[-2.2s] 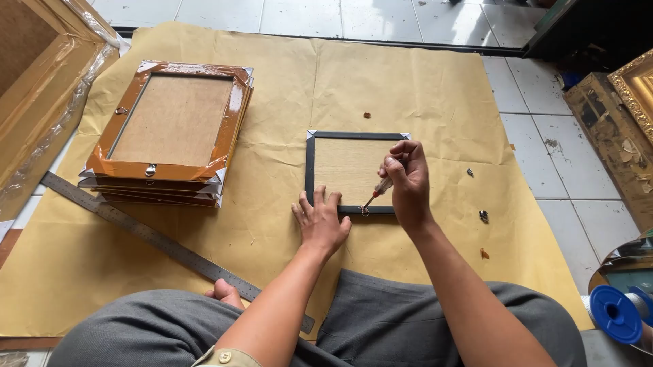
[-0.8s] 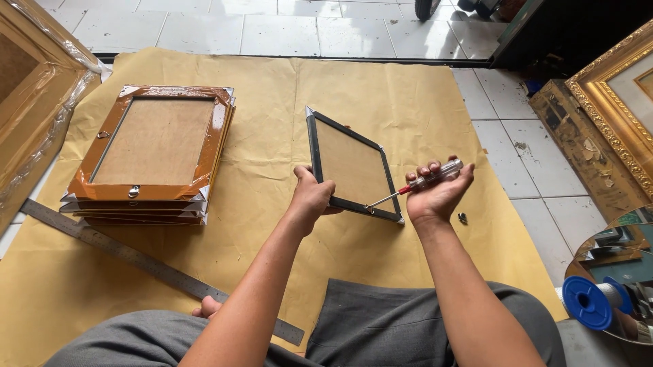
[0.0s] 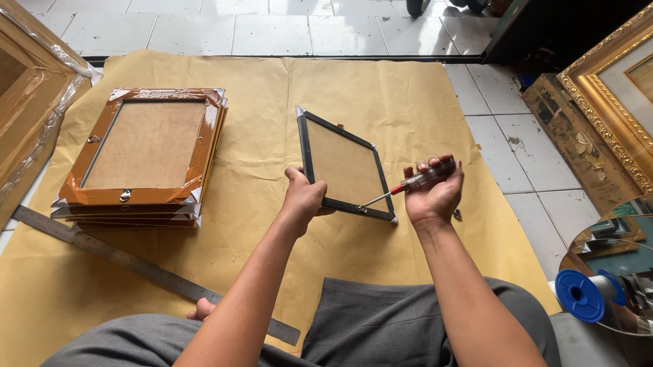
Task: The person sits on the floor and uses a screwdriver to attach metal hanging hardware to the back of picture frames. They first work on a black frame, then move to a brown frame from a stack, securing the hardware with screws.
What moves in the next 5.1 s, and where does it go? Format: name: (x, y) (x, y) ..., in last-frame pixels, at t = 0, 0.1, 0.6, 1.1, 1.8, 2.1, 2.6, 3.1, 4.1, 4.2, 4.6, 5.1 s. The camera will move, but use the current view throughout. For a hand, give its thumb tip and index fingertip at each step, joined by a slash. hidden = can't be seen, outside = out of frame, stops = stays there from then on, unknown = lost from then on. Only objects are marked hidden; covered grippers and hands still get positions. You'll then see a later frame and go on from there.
black picture frame: (345, 166) (345, 165) (344, 164) (345, 166) (346, 166) (347, 167) (346, 167) (346, 168) (331, 178) (329, 181) (332, 191) (331, 190)
clear and red handled screwdriver: (406, 186) (408, 189) (410, 193) (411, 192) (408, 188) (411, 192) (411, 192) (408, 189) (383, 199) (364, 216) (354, 223) (355, 224)
metal ring hanger: (362, 209) (362, 209) (362, 209) (362, 209) (362, 209) (362, 209) (362, 209) (362, 209) (362, 209) (362, 209) (335, 228) (335, 230)
left hand: (324, 188)/(307, 175) (326, 187)/(309, 174) (327, 187)/(310, 174) (328, 188)/(311, 174) (327, 188)/(311, 175) (328, 189)/(311, 176) (327, 189)/(311, 176) (327, 189)/(310, 176) (295, 204)/(283, 190) (290, 206)/(277, 194) (301, 221)/(283, 195) (331, 234)/(333, 220)
right hand: (459, 159)/(445, 157) (463, 161)/(447, 167) (468, 168)/(455, 169) (473, 167)/(453, 166) (469, 159)/(452, 160) (477, 163)/(453, 168) (480, 166)/(452, 173) (472, 163)/(451, 153) (363, 198)/(362, 192) (351, 218)/(348, 208) (343, 229)/(339, 223) (343, 227)/(341, 224)

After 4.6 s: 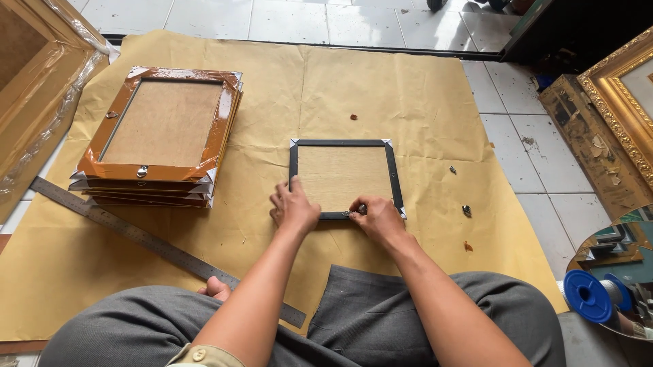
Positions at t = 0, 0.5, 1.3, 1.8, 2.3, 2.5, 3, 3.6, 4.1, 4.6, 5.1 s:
clear and red handled screwdriver: (364, 211) (365, 213) (375, 236) (368, 204) (365, 208) (377, 226) (378, 239) (379, 239) (378, 240) (369, 209) (372, 191)
left hand: (312, 206)/(295, 180) (340, 221)/(344, 207) (345, 221)/(346, 214) (345, 220)/(345, 212) (345, 220)/(346, 212) (346, 218)/(346, 212) (344, 218)/(346, 216) (354, 214)/(353, 207) (353, 217)/(353, 213) (343, 213)/(347, 211) (348, 217)/(349, 210)
right hand: (353, 217)/(349, 211) (354, 215)/(351, 212) (353, 208)/(355, 199) (355, 211)/(355, 201) (354, 212)/(351, 210) (352, 214)/(351, 212) (353, 213)/(354, 210) (353, 210)/(359, 206) (356, 213)/(359, 210) (356, 213)/(354, 208) (382, 173)/(387, 163)

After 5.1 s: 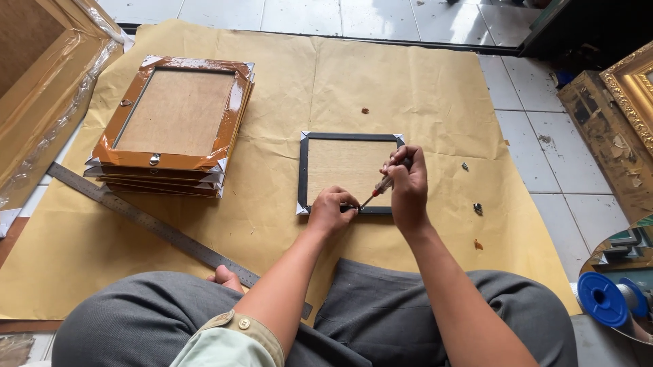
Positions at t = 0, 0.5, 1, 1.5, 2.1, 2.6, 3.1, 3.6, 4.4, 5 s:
clear and red handled screwdriver: (382, 187) (373, 191) (366, 188) (369, 190) (363, 195) (363, 191) stops
right hand: (392, 168)/(397, 158) (375, 178)/(381, 172) (378, 166)/(376, 157) (389, 169)/(374, 166) (374, 169)/(371, 165) (372, 170)/(367, 166) (371, 169)/(366, 164) (374, 167)/(368, 163) (380, 162)/(362, 163) (389, 150)/(362, 159)

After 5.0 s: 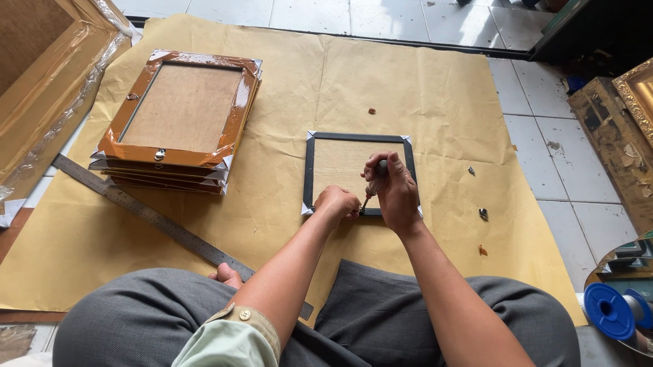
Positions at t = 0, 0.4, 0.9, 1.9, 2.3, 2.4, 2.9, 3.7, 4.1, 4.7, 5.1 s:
clear and red handled screwdriver: (371, 190) (370, 189) (372, 190) (422, 198) (385, 233) (389, 235) (391, 228) (382, 227) (379, 226) (474, 176) (518, 245)
metal ring hanger: (361, 211) (362, 211) (362, 212) (357, 198) (348, 194) (357, 194) (362, 182) (365, 181) (366, 181) (359, 183) (369, 195)
left hand: (356, 211)/(358, 207) (357, 211)/(359, 208) (358, 210)/(360, 208) (352, 204)/(353, 195) (342, 199)/(346, 193) (349, 200)/(353, 195) (358, 186)/(361, 176) (363, 182)/(363, 175) (358, 183)/(365, 179) (356, 188)/(355, 185) (367, 200)/(365, 196)
right hand: (398, 154)/(370, 162) (396, 154)/(369, 161) (404, 151)/(372, 161) (421, 153)/(422, 156) (357, 196)/(355, 190) (358, 195)/(358, 187) (364, 182)/(365, 180) (368, 179)/(365, 179) (367, 185)/(368, 178) (450, 179)/(450, 172) (505, 209)/(511, 207)

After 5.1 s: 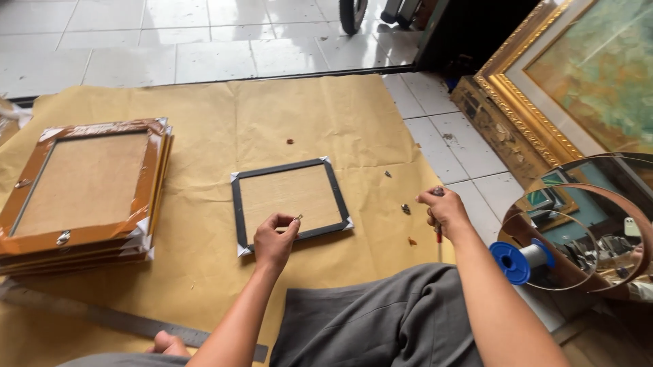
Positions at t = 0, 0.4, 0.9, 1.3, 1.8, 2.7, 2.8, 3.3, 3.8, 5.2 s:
black picture frame: (289, 202) (289, 202) (289, 202) (289, 202) (289, 202) (289, 202) (289, 202) (291, 201) (289, 205) outside
clear and red handled screwdriver: (439, 226) (422, 217) (425, 218) (431, 237) (415, 208) (337, 244) (326, 261) (328, 266) stops
metal ring hanger: (299, 217) (336, 201) (368, 208) (396, 202) (402, 205) stops
left hand: (298, 222)/(296, 220) (337, 205)/(334, 205) (367, 210)/(365, 214) (396, 206)/(392, 204) (398, 206)/(396, 204) (247, 258)/(246, 252) (246, 249)/(244, 244) (250, 232)/(231, 224) (239, 221)/(234, 227) outside/(623, 362)
right hand: (418, 199)/(422, 195) (435, 182)/(435, 171) (445, 179)/(440, 181) (417, 203)/(417, 199) (411, 208)/(414, 203) (304, 271)/(297, 264) (293, 283)/(284, 275) (293, 251)/(292, 238) (328, 196)/(338, 194) outside

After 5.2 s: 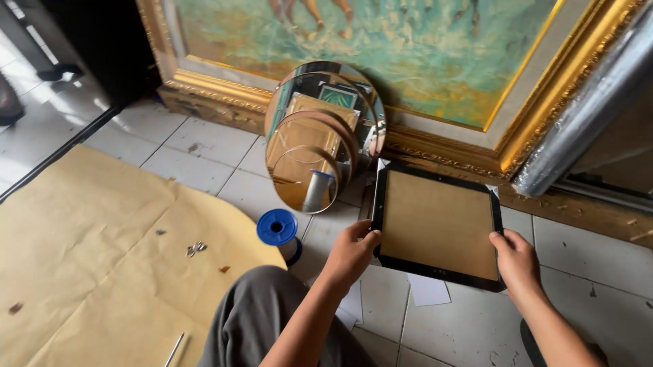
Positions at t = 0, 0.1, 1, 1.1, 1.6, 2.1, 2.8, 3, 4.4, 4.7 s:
black picture frame: (438, 224) (436, 228) (423, 211) (422, 213) (422, 213) hidden hidden hidden hidden hidden
left hand: (377, 231)/(374, 222) (385, 230)/(377, 224) (374, 232)/(363, 211) (374, 231)/(364, 212) (372, 234)/(356, 196) outside outside outside outside outside
right hand: (493, 235)/(496, 233) (488, 237)/(497, 237) (480, 227)/(487, 222) (486, 229)/(488, 222) (487, 217)/(493, 216) outside/(18, 355) outside/(92, 351) outside/(96, 352) outside outside

